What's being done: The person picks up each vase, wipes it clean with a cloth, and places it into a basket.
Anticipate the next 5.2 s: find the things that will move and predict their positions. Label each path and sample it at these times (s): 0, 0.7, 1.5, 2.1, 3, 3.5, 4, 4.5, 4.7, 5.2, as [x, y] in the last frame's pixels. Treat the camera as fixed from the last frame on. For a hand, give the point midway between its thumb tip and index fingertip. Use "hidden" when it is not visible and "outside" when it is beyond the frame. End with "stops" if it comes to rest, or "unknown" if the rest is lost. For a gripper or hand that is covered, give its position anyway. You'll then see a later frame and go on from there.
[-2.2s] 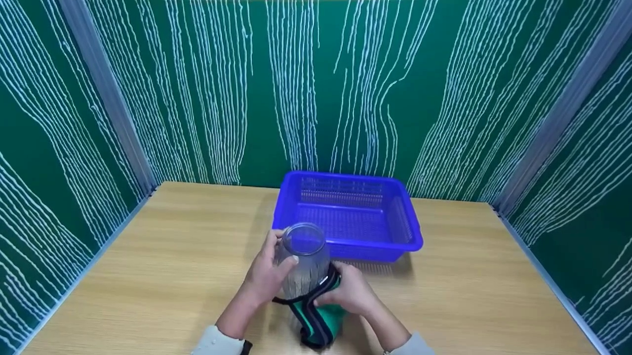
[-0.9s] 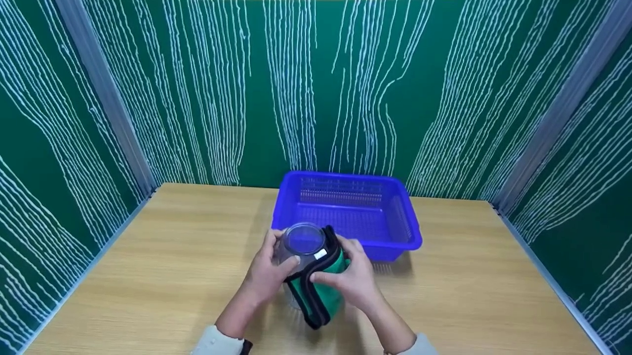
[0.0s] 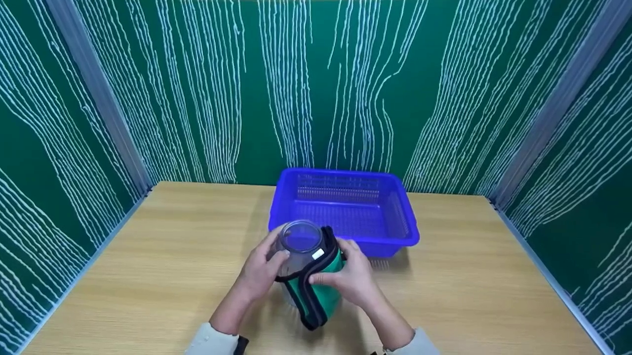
green cloth with black trim: [318, 284] [315, 295] [317, 311] [317, 310] [317, 282] [318, 276] [317, 275] [317, 279] [315, 283] [315, 294]
right hand: [330, 255] [329, 269] [329, 282] [329, 281] [332, 254] [330, 247] [329, 247] [330, 253] [332, 256] [331, 267]

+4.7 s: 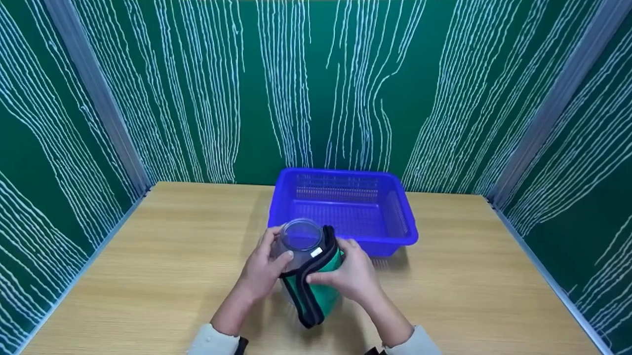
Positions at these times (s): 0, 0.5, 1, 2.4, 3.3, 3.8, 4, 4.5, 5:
green cloth with black trim: [315, 282] [315, 293] [314, 302] [317, 291] [318, 276] [316, 274] [315, 273] [316, 275] [317, 280]
right hand: [331, 255] [331, 266] [329, 275] [332, 265] [331, 248] [329, 244] [329, 244] [331, 246] [331, 254]

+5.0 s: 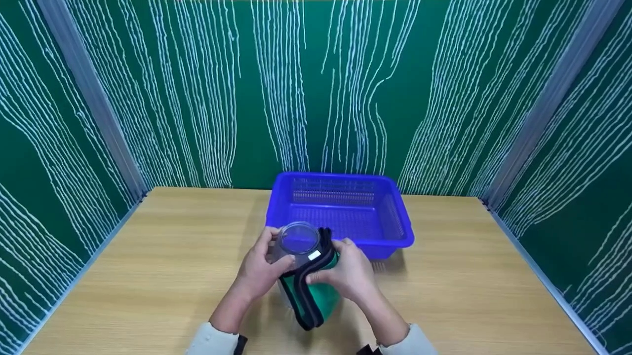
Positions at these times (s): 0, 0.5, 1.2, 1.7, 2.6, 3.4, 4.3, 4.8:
green cloth with black trim: [313, 283] [315, 291] [315, 305] [317, 314] [316, 305] [320, 281] [318, 284] [318, 298]
right hand: [327, 257] [328, 264] [328, 279] [327, 291] [330, 276] [331, 251] [332, 257] [334, 271]

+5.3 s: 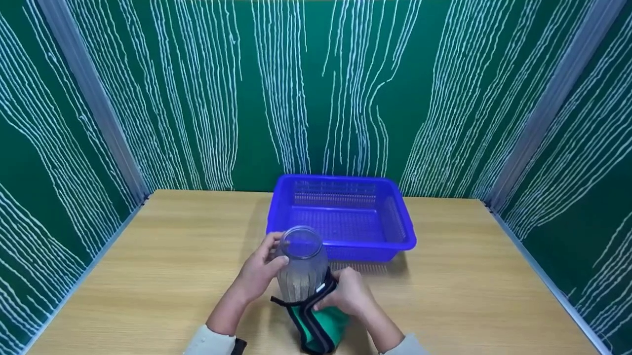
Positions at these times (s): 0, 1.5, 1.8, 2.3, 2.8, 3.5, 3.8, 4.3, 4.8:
green cloth with black trim: [320, 318] [321, 298] [321, 289] [320, 285] [320, 295] [320, 314] [320, 320] [321, 315] [323, 293]
right hand: [331, 293] [336, 272] [336, 258] [334, 255] [334, 268] [334, 289] [331, 297] [334, 286] [340, 264]

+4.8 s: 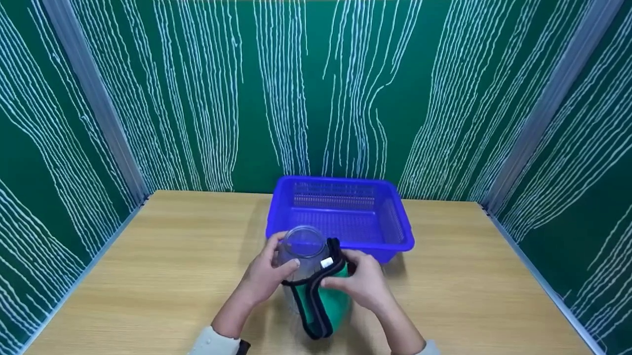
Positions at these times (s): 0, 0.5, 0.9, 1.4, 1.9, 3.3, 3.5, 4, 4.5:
green cloth with black trim: [322, 293] [322, 282] [319, 284] [320, 286] [321, 292] [320, 316] [320, 314] [323, 300] [325, 284]
right hand: [339, 264] [339, 249] [338, 249] [335, 253] [336, 260] [333, 289] [333, 285] [339, 272] [340, 254]

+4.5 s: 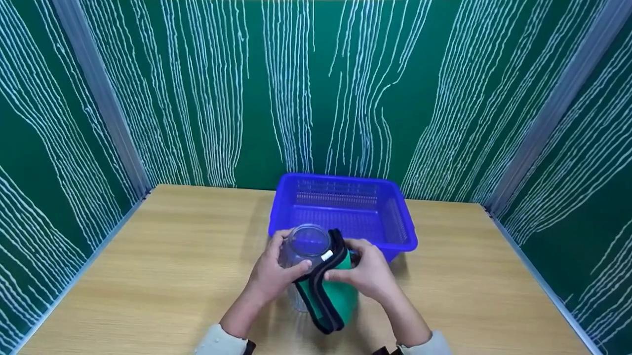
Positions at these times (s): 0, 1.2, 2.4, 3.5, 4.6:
green cloth with black trim: [328, 283] [321, 295] [323, 304] [327, 276] [325, 282]
right hand: [343, 254] [337, 271] [340, 274] [341, 247] [341, 255]

